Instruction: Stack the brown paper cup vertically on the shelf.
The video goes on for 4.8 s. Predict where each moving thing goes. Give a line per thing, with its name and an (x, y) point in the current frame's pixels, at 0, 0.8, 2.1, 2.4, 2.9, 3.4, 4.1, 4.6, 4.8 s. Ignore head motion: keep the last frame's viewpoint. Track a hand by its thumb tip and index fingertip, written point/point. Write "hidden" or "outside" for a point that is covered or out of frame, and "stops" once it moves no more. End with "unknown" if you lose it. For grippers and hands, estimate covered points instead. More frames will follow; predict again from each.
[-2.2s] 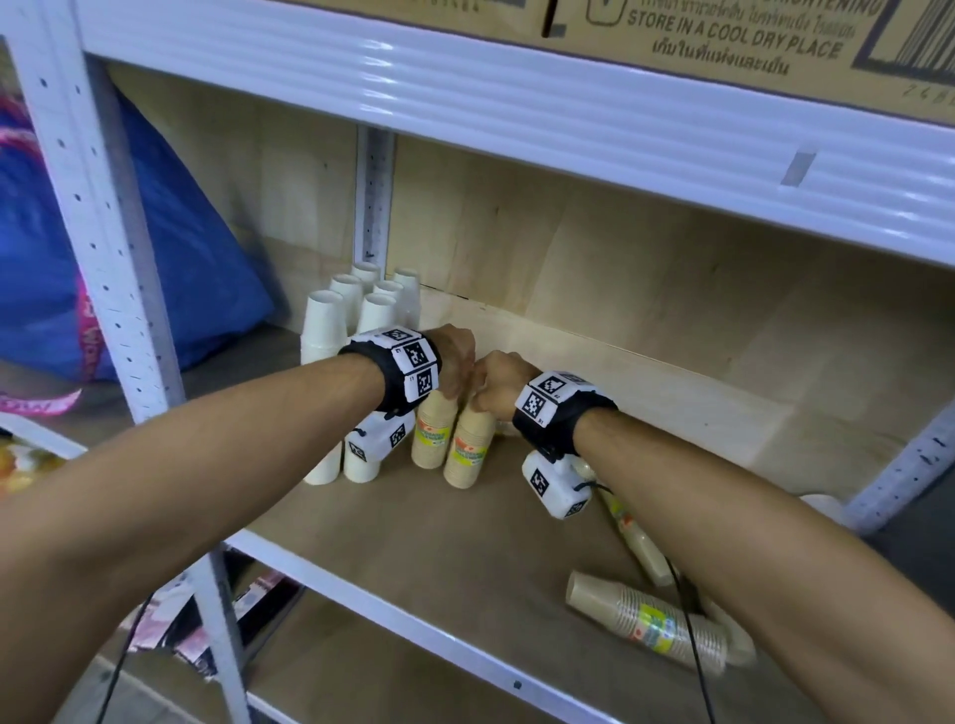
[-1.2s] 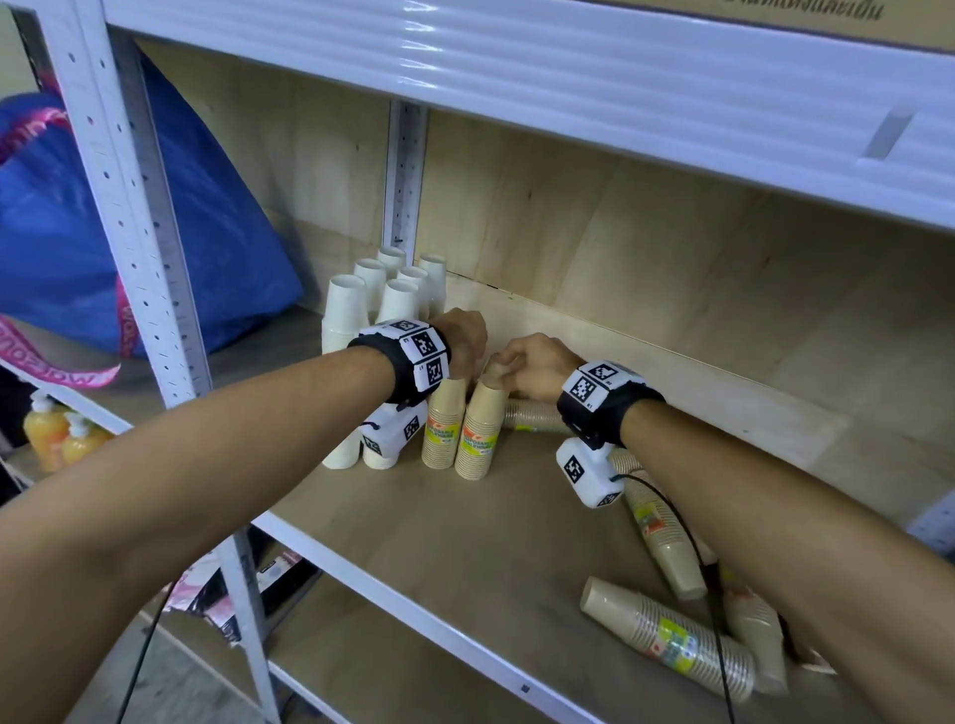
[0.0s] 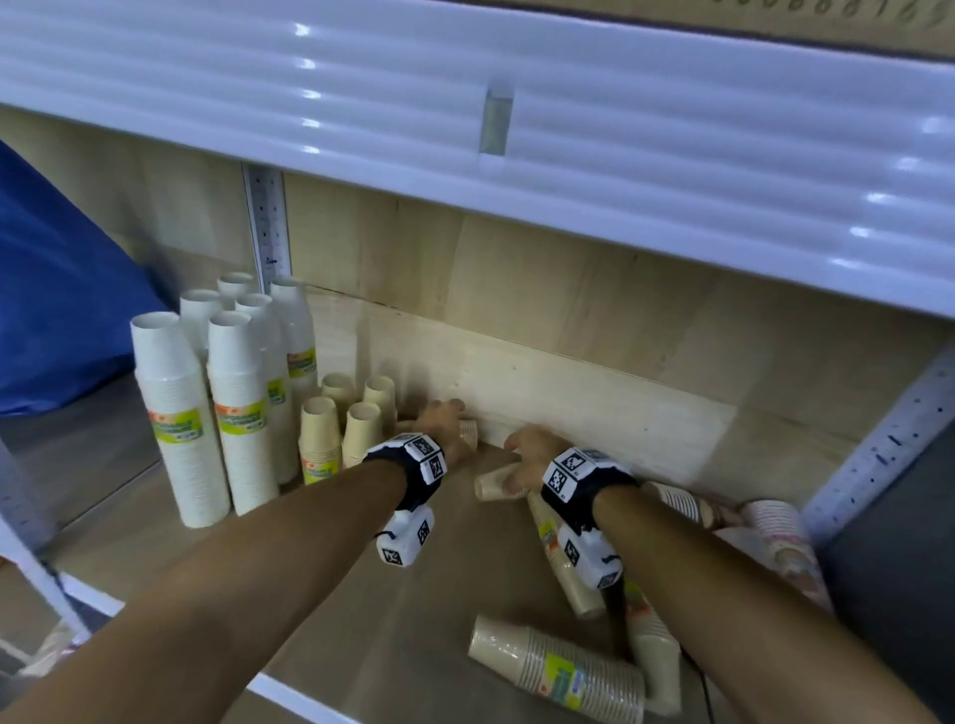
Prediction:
brown paper cup stack: (455, 434) (449, 439) (474, 456) (492, 438) (466, 451) (456, 476) stops
brown paper cup stack: (507, 482) (504, 483) (523, 489) (527, 445) (509, 456) (494, 482) (495, 488) stops
left hand: (470, 449)/(460, 410) (438, 446)/(443, 422) (456, 459)/(461, 446) (474, 436)/(476, 410) (468, 418)/(484, 399) (474, 440)/(489, 411) (479, 431)/(490, 407) stops
right hand: (503, 487)/(512, 447) (522, 500)/(512, 479) (536, 509)/(522, 475) (533, 462)/(535, 430) (493, 448)/(517, 412) (486, 467)/(518, 438) (495, 440)/(517, 427) (503, 435)/(511, 422) (497, 438)/(507, 424)

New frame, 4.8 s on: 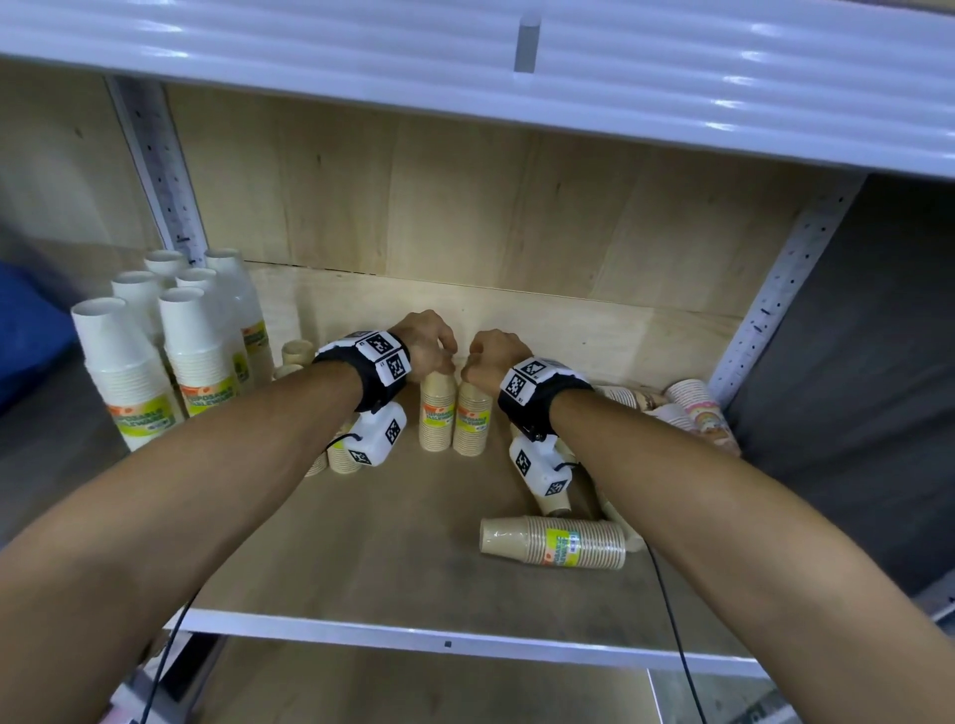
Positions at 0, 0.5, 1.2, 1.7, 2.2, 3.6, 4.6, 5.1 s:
brown paper cup stack: (437, 411) (407, 435) (293, 461) (287, 464) (280, 413) stops
brown paper cup stack: (473, 417) (456, 445) (333, 482) (310, 486) (315, 515) stops
brown paper cup stack: (551, 493) (551, 493) (551, 493) (551, 493) (551, 493) (545, 477) (550, 422) (506, 424)
brown paper cup stack: (554, 543) (554, 543) (554, 543) (554, 543) (554, 543) (536, 538) (556, 493) (547, 441)
left hand: (452, 367)/(453, 352) (413, 387)/(413, 375) (300, 411)/(300, 400) (289, 410)/(303, 392) (380, 356)/(386, 337) (535, 495)/(562, 467) (537, 443)/(548, 416) (509, 416)/(511, 396)
right hand: (466, 370)/(471, 358) (442, 392)/(452, 383) (349, 408)/(352, 399) (327, 414)/(337, 388) (423, 385)/(426, 353) (545, 561)/(558, 511) (561, 529)/(571, 479) (535, 458)/(567, 423)

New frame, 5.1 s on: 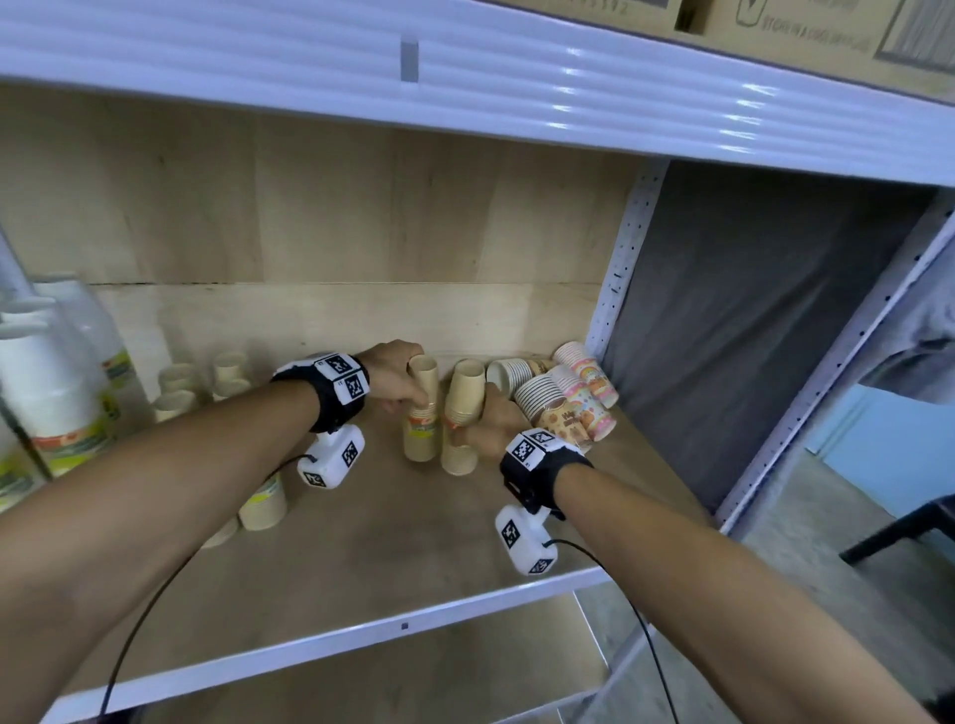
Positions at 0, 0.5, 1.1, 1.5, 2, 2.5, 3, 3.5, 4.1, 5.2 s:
brown paper cup stack: (421, 411) (415, 428) (414, 434) (413, 436) (378, 464) (264, 528) (178, 538) (177, 541) (167, 490) (167, 490)
brown paper cup stack: (463, 418) (453, 430) (452, 437) (452, 437) (426, 463) (327, 520) (257, 522) (250, 519) (235, 469) (235, 469)
brown paper cup stack: (468, 379) (468, 379) hidden hidden hidden hidden hidden hidden hidden (479, 395)
left hand: (424, 401)/(422, 382) (420, 418)/(422, 392) (434, 381)/(425, 370) (428, 387)/(433, 373) (378, 409)/(393, 396) (246, 466)/(264, 445) (160, 493)/(171, 464) (159, 480)/(172, 455) (292, 363)/(288, 355) (462, 421)/(489, 379)
right hand: (454, 435)/(477, 398) (438, 445)/(461, 404) (442, 387)/(455, 366) (448, 385)/(449, 382) (416, 413)/(411, 401) (310, 460)/(304, 444) (237, 477)/(238, 458) (220, 469)/(223, 449) (343, 389)/(342, 389) (525, 476)/(538, 436)

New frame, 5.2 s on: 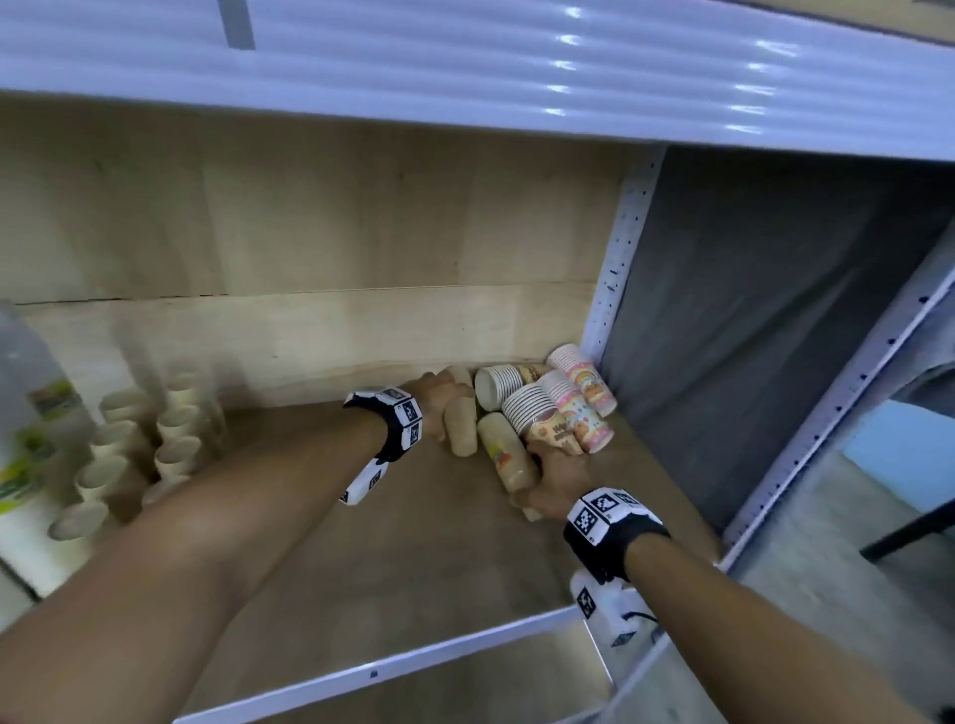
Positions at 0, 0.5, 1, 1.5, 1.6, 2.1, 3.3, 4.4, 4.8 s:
brown paper cup stack: (460, 411) (456, 419) (451, 430) (460, 427) (461, 418) (426, 445) (427, 451) (427, 452) (421, 464)
brown paper cup stack: (509, 455) (511, 451) (512, 450) (514, 448) (508, 447) (474, 450) stops
left hand: (443, 437)/(473, 390) (455, 450)/(476, 409) (448, 450)/(466, 425) (464, 444)/(453, 425) (474, 423)/(451, 417) (427, 426)/(438, 391) (448, 400)/(453, 382) (439, 404)/(441, 386) (417, 412)/(429, 402)
right hand: (511, 498)/(526, 452) (520, 493)/(533, 451) (519, 490)/(534, 452) (532, 467)/(530, 437) (530, 458)/(528, 432) (494, 407)/(483, 393) (463, 398)/(464, 395) (466, 399)/(462, 396) (462, 407)/(449, 389)

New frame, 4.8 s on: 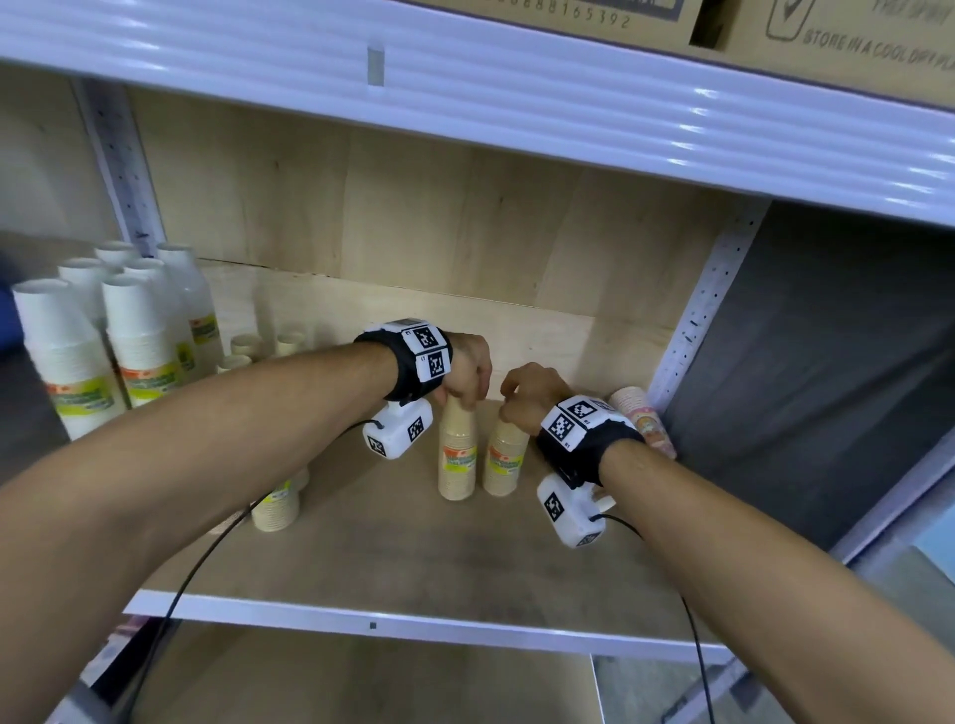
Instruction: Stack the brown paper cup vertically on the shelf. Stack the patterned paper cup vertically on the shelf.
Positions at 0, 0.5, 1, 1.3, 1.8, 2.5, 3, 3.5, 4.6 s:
brown paper cup stack: (458, 449) (370, 492) (209, 526) (158, 538) (154, 536) (193, 537) stops
brown paper cup stack: (506, 452) (447, 482) (299, 515) (246, 520) (239, 522) (251, 520) stops
brown patterned paper cup stack: (572, 441) (572, 441) (572, 441) (572, 441) (572, 441) (572, 441) (572, 441) (572, 441) (599, 465)
left hand: (466, 405)/(479, 399) (381, 423)/(391, 416) (229, 441)/(247, 430) (182, 461)/(209, 449) (183, 469)/(203, 450) (325, 341)/(335, 324) (500, 357)/(509, 336) (572, 444)/(595, 418) (568, 486)/(610, 458)
right hand: (507, 411)/(501, 393) (442, 426)/(442, 414) (289, 460)/(300, 441) (237, 466)/(244, 446) (215, 472)/(233, 447) (379, 368)/(392, 355) (579, 382)/(592, 380) (616, 408)/(621, 415) (623, 462)/(642, 453)

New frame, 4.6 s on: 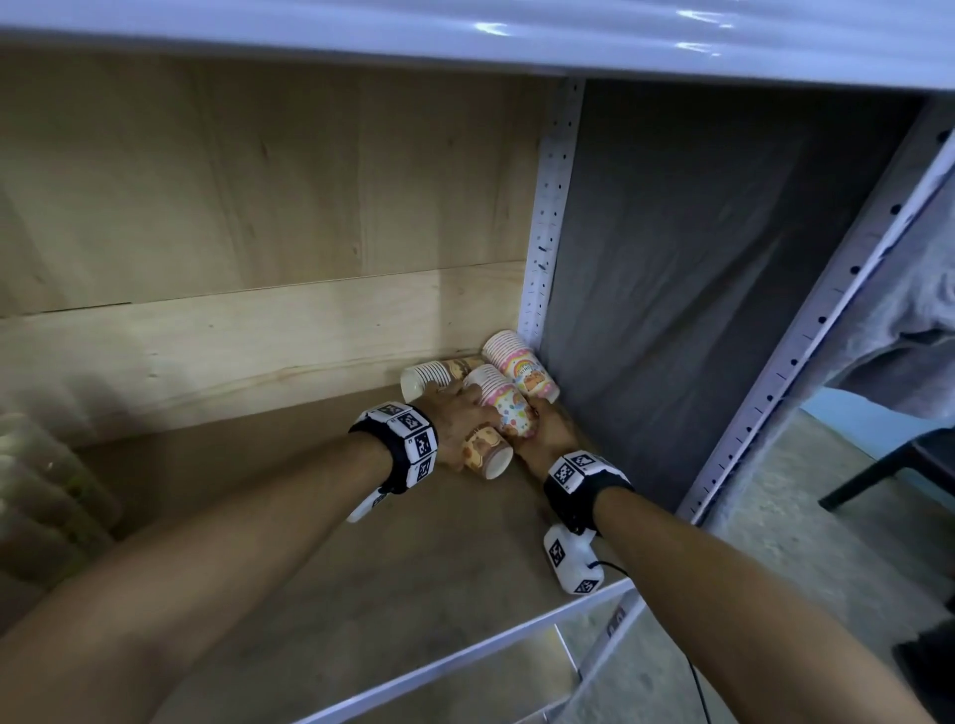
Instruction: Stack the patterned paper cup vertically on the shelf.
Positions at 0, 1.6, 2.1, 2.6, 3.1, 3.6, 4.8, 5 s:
brown patterned paper cup stack: (480, 446) (225, 489) (190, 511) (153, 534) (155, 516) stops
pink patterned paper cup stack: (503, 402) (326, 457) (230, 498) (219, 505) (228, 474) stops
brown patterned paper cup stack: (439, 378) (439, 378) (439, 378) (439, 378) (515, 434) (593, 491) (561, 496) (558, 496)
left hand: (459, 470)/(495, 422) (235, 455)/(244, 421) unknown
right hand: (508, 423)/(526, 405) (324, 416)/(334, 370) (228, 463)/(234, 414) (226, 475)/(236, 416) (429, 418)/(439, 381) (560, 456)/(584, 420) (534, 491)/(538, 466) (540, 494)/(538, 462)

